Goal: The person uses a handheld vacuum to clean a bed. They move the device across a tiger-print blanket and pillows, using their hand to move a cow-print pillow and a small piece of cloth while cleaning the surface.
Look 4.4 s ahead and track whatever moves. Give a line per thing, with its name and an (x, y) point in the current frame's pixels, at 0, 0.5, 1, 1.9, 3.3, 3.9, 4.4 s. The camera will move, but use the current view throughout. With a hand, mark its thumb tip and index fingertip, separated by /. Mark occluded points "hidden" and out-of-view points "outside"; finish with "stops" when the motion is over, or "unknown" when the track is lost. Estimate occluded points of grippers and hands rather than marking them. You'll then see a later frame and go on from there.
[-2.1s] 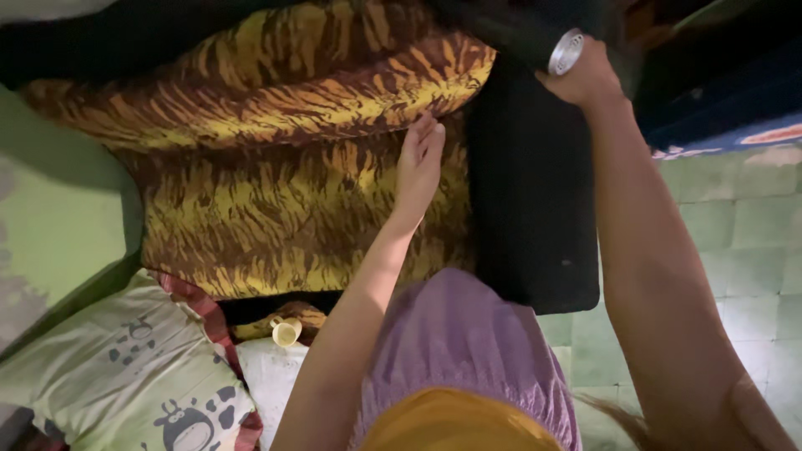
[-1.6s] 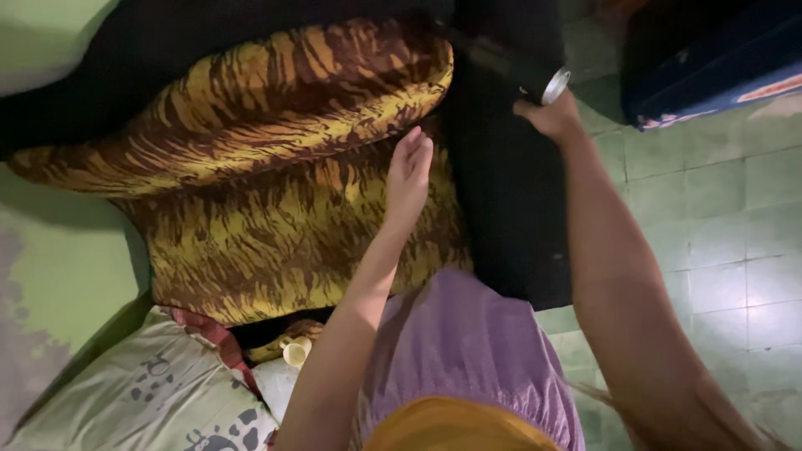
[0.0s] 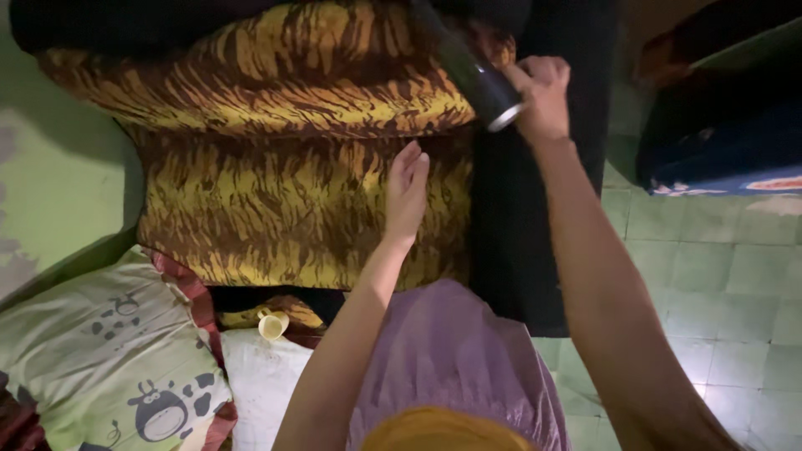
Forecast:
black handheld vacuum: (474, 78) (429, 84) (393, 35) outside (293, 53) (291, 57) (302, 54)
left hand: (424, 159)/(418, 144) (386, 170)/(383, 152) (344, 172)/(347, 152) (299, 119)/(307, 95) (258, 141)/(263, 124) (260, 146)/(263, 130) (252, 136)/(255, 119)
right hand: (513, 86)/(502, 67) (441, 112)/(446, 76) (367, 71)/(383, 55) (314, 0)/outside (310, 103)/(329, 59) (328, 104)/(317, 44) (337, 98)/(329, 40)

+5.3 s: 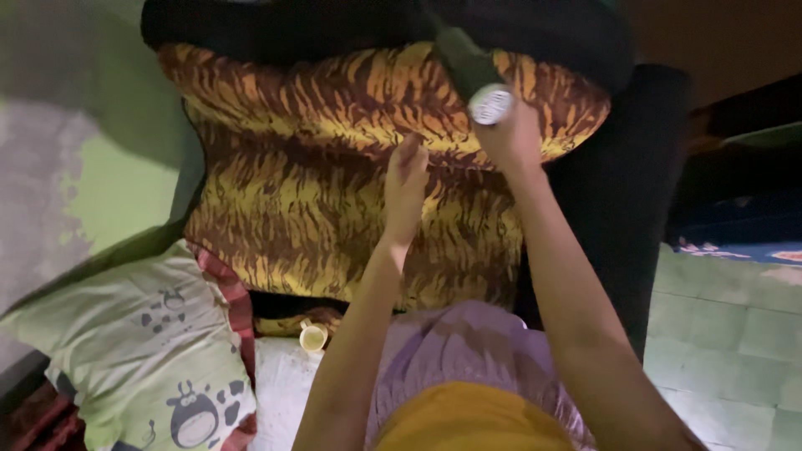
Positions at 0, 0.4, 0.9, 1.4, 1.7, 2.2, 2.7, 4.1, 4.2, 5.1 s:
black handheld vacuum: (471, 73) (606, 66) (633, 59) (631, 43) (651, 48) (653, 111) (716, 103) (617, 169) (617, 154) (618, 168)
left hand: (422, 151)/(412, 135) (454, 151)/(442, 133) (468, 153)/(456, 136) (478, 154)/(465, 134) (476, 157)/(465, 138) (484, 171)/(472, 151) (520, 175)/(508, 156) (570, 194)/(556, 179) (570, 196)/(555, 182) (582, 212)/(567, 194)
right hand: (475, 114)/(498, 81) (567, 102)/(590, 81) (591, 95)/(597, 87) (586, 72)/(593, 64) (614, 65)/(617, 60) (612, 135)/(617, 130) (669, 118)/(671, 120) (604, 205)/(634, 187) (610, 195)/(636, 171) (613, 203)/(638, 182)

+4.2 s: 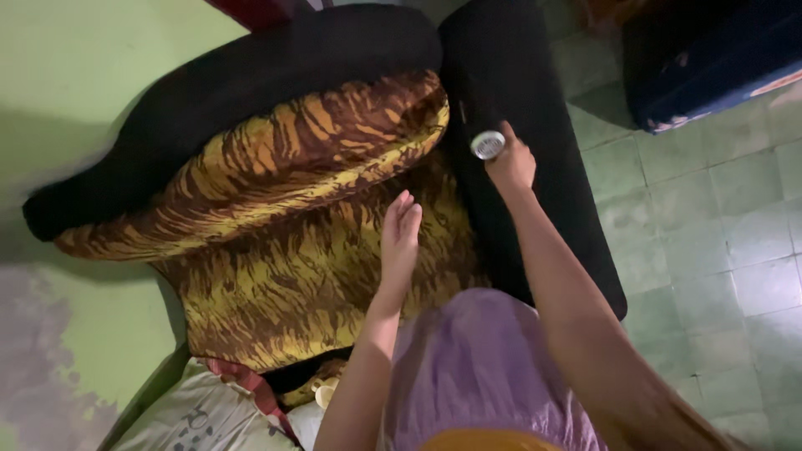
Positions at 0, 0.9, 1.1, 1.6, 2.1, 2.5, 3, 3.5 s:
black handheld vacuum: (477, 115) (489, 126) (499, 146) (518, 125) (533, 101) (537, 96) (536, 123) (548, 209)
left hand: (414, 211)/(406, 195) (437, 217)/(427, 198) (447, 217)/(435, 195) (463, 212)/(453, 191) (482, 195)/(469, 175) (491, 194)/(475, 173) (489, 208)/(475, 187) (484, 253)/(477, 245)
right hand: (494, 159)/(506, 122) (503, 163)/(517, 130) (513, 184)/(525, 146) (508, 165)/(523, 156) (515, 142)/(523, 136) (519, 139)/(528, 134) (519, 165)/(526, 156) (537, 253)/(548, 244)

